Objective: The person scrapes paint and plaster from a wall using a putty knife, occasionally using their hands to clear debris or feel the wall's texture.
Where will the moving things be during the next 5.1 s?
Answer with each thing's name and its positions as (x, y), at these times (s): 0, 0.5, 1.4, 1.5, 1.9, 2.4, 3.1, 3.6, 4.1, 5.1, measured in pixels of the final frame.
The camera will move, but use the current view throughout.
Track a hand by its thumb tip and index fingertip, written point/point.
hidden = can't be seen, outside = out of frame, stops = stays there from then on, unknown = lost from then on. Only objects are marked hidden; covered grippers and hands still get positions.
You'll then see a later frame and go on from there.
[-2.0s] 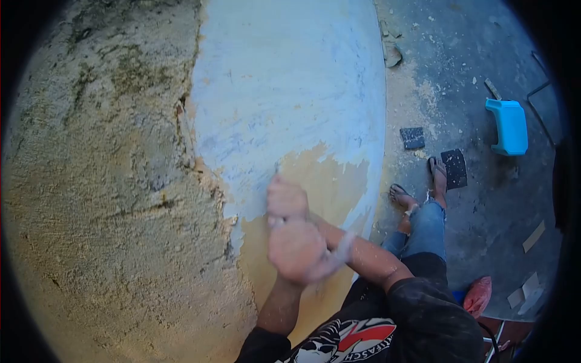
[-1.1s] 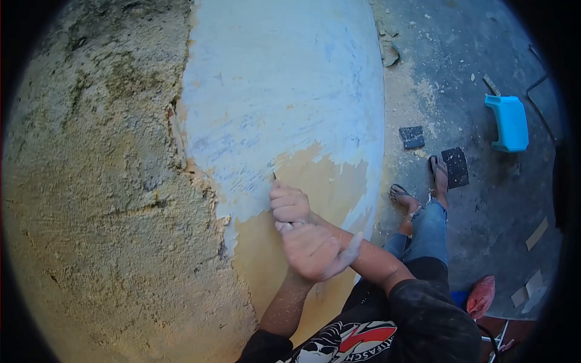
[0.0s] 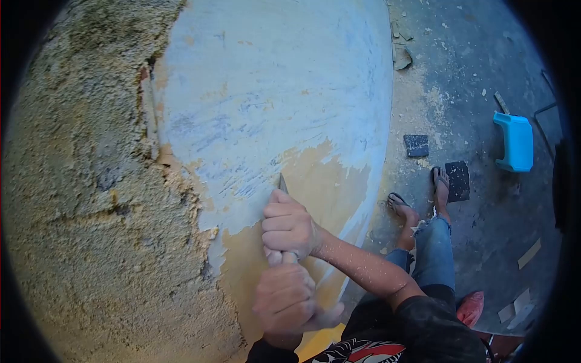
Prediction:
wide metal putty knife: (283, 188) (283, 197) (298, 179) (297, 179) (298, 182) (309, 171) (310, 164) (307, 170) (313, 159) (320, 159)
left hand: (342, 306)/(308, 305) (335, 320)/(301, 313) (391, 253)/(354, 277) (374, 275)/(337, 293) (363, 270)/(332, 287) (349, 257)/(330, 271) (390, 236)/(360, 256) (375, 249)/(343, 269) (380, 242)/(345, 256) (394, 232)/(363, 253)
right hand: (266, 257)/(284, 243) (262, 263)/(279, 251) (291, 234)/(313, 227) (286, 239)/(307, 235) (287, 237)/(304, 230) (287, 234)/(302, 222) (306, 212)/(327, 212) (301, 225)/(320, 217) (303, 224)/(318, 214) (310, 206)/(327, 207)

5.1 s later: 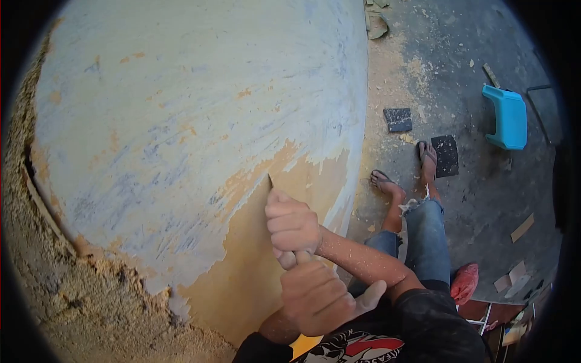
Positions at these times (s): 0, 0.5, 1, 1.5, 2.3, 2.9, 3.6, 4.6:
wide metal putty knife: (272, 186) (296, 153) (293, 152) (288, 157) (288, 171) (292, 169) (294, 160) (371, 187)
left hand: (373, 281)/(332, 310) (362, 232)/(339, 259) (359, 234)/(334, 263) (343, 222)/(336, 244) (368, 248)/(346, 269) (352, 241)/(333, 264) (368, 237)/(348, 269) (430, 233)/(409, 243)
right hand: (268, 245)/(290, 242) (279, 212)/(295, 203) (278, 211)/(294, 201) (292, 211)/(298, 200) (282, 218)/(301, 217) (278, 229)/(290, 215) (285, 215)/(293, 204) (388, 198)/(373, 196)

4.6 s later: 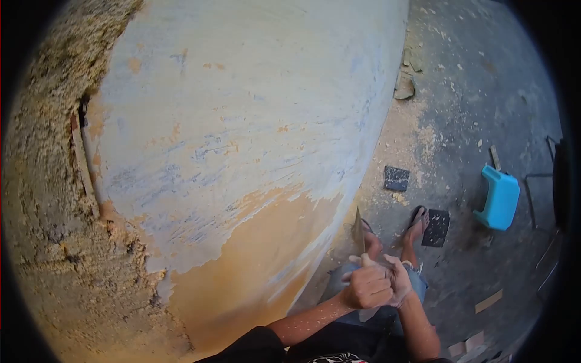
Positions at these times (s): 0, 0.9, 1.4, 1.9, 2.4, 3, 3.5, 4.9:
wide metal putty knife: (360, 240) (331, 179) (320, 183) (323, 181) (328, 184) (330, 184) (319, 185) (305, 183)
left hand: (400, 290)/(381, 294) (329, 177)/(338, 167) (322, 185)/(330, 169) (324, 183)/(327, 169) (325, 184)/(330, 170) (328, 181)/(335, 169) (320, 185)/(323, 172) (308, 180)/(312, 164)
right hand: (372, 253)/(360, 248) (343, 191)/(346, 197) (341, 195)/(344, 197) (341, 196)/(337, 190) (344, 197)/(344, 196) (345, 195)/(354, 199) (336, 198)/(330, 191) (329, 198)/(327, 199)

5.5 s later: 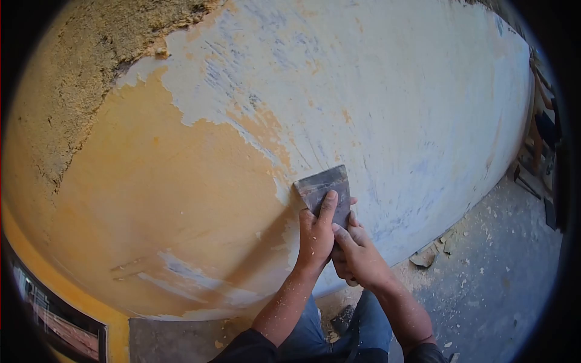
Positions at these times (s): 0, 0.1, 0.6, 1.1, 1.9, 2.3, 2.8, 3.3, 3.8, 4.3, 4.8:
wide metal putty knife: (329, 200) (331, 204) (322, 179) (316, 165) (315, 164) (313, 142) (305, 169) (302, 163) (296, 158) (292, 167) (274, 146)
left hand: (334, 195)/(349, 203) (333, 192)/(350, 199) (325, 177)/(341, 181) (320, 158)/(339, 165) (321, 148)/(333, 152) (322, 135)/(339, 143) (306, 151)/(326, 159) (310, 157)/(324, 163) (298, 143)/(317, 150) (291, 148)/(313, 157) (279, 136)/(305, 150)
right hand: (334, 228)/(336, 239) (335, 230)/(337, 241) (329, 206)/(332, 223) (325, 197)/(328, 216) (323, 192)/(326, 206) (320, 183)/(317, 176) (315, 198)/(323, 221) (309, 196)/(312, 218) (300, 191)/(301, 191) (298, 195)/(299, 223) (284, 192)/(293, 214)

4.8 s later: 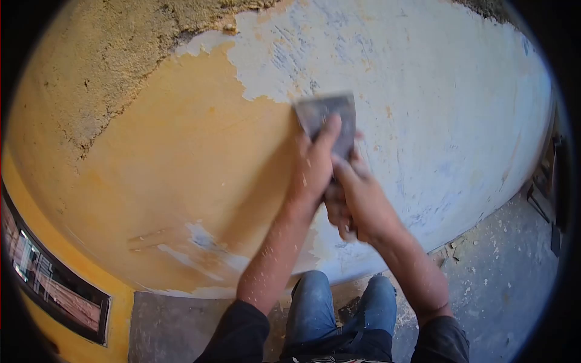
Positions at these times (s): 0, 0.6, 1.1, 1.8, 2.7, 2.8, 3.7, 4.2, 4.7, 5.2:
wide metal putty knife: (330, 129) (332, 141) (368, 275) (327, 184) (310, 162) (313, 177) (297, 157) (296, 154) (285, 126) (306, 164)
left hand: (336, 121)/(355, 137) (335, 118)/(356, 135) (339, 270)/(351, 270) (325, 174)/(337, 170) (306, 152)/(312, 156) (307, 162)/(315, 168) (293, 143)/(300, 145) (295, 137)/(302, 140) (285, 110)/(297, 118) (303, 150)/(307, 154)
right hand: (336, 170)/(342, 191) (332, 164)/(333, 187) (380, 290)/(375, 291) (344, 201)/(341, 207) (321, 186)/(321, 178) (323, 198)/(325, 189) (307, 177)/(307, 172) (307, 175)/(304, 171) (295, 150)/(291, 149) (316, 186)/(313, 183)

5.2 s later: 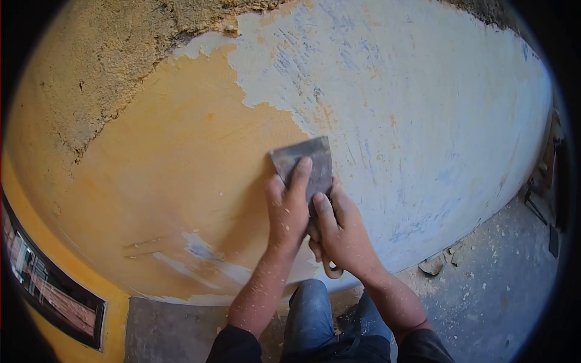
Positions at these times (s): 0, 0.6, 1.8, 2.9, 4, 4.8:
wide metal putty knife: (308, 174) (306, 164) (310, 142) (270, 75) (285, 67) (225, 88)
left hand: (305, 160)/(309, 164) (303, 149)/(311, 151) (305, 125)/(318, 131) (247, 50)/(268, 56) (263, 45)/(275, 50) (210, 66)/(223, 74)
right hand: (319, 198)/(315, 194) (316, 186)/(310, 187) (324, 165)/(322, 180) (278, 75)/(278, 102) (300, 70)/(300, 98) (228, 95)/(236, 120)

